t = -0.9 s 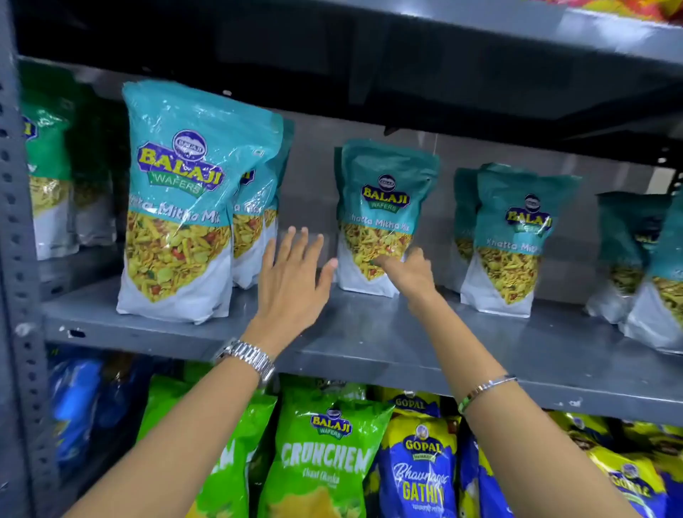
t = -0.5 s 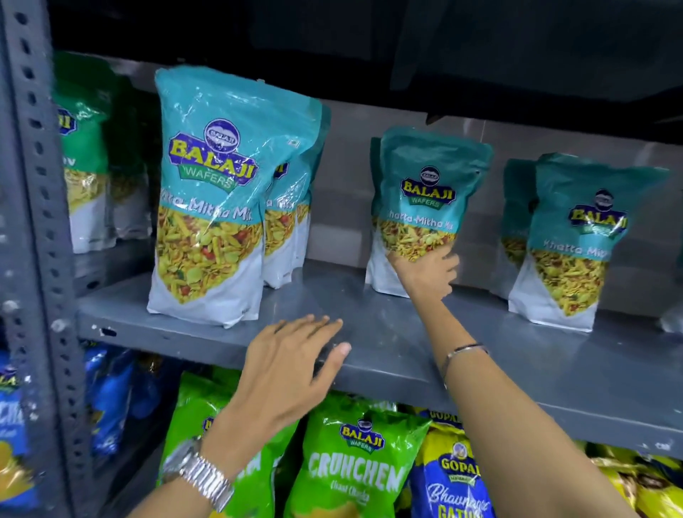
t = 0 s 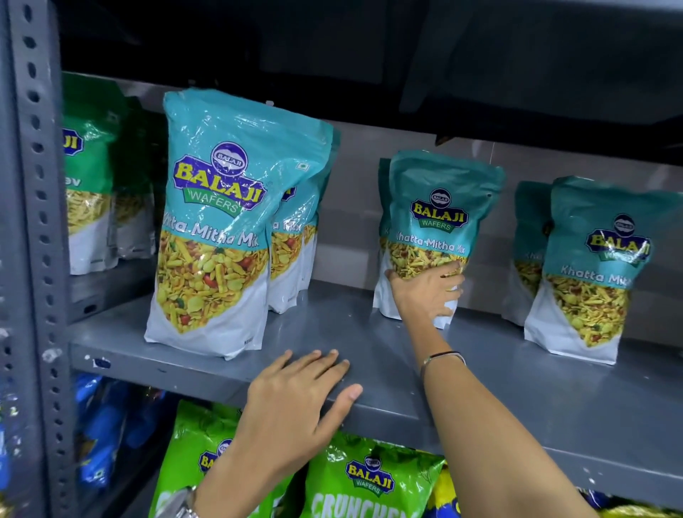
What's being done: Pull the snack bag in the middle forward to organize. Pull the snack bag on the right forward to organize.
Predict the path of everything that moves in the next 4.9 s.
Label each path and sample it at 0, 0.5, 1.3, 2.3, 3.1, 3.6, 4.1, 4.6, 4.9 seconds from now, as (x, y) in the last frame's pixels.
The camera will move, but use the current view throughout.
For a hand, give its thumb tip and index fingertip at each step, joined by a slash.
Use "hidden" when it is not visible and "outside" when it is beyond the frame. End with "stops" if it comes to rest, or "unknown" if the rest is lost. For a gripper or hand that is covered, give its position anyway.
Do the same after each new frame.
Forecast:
teal Balaji Khatta Mitha Mix snack bag: (433, 235) (434, 234) (449, 246) (460, 253) (447, 255) stops
left hand: (354, 377)/(343, 371) (350, 380)/(341, 370) (352, 385)/(338, 379) (354, 388)/(338, 382) (502, 454)/(497, 409) (627, 448)/(581, 422) (628, 449)/(570, 426) (637, 448)/(576, 424) (619, 450)/(569, 420)
right hand: (388, 268)/(462, 265) (388, 272)/(463, 265) (387, 303)/(490, 288) (383, 317)/(506, 306) (681, 323)/outside outside (568, 290)/(642, 294) (555, 293)/(629, 286) (556, 303)/(628, 290)

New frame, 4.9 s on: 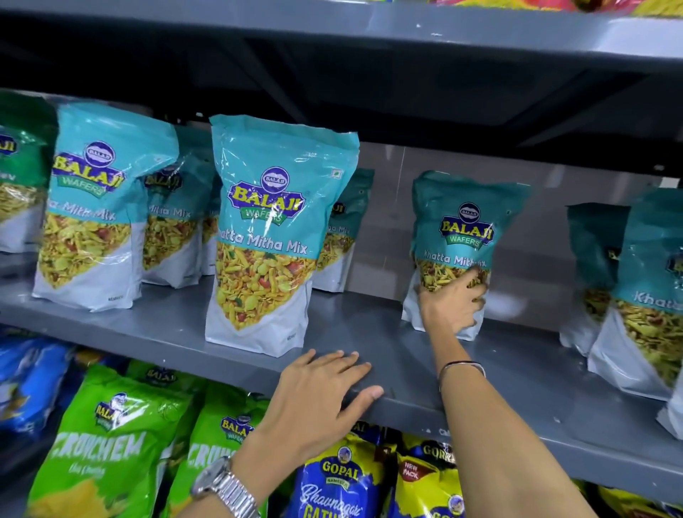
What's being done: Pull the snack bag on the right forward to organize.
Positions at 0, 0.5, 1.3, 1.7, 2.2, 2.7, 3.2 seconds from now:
teal Balaji Khatta Mitha Mix snack bag: (458, 254) (464, 256) (477, 268) (477, 269) (477, 270) (478, 269) (471, 266)
right hand: (415, 283)/(476, 272) (411, 296)/(488, 278) (412, 325)/(517, 299) (413, 325)/(516, 299) (423, 337)/(513, 296) (418, 336)/(513, 298) (415, 328)/(504, 293)

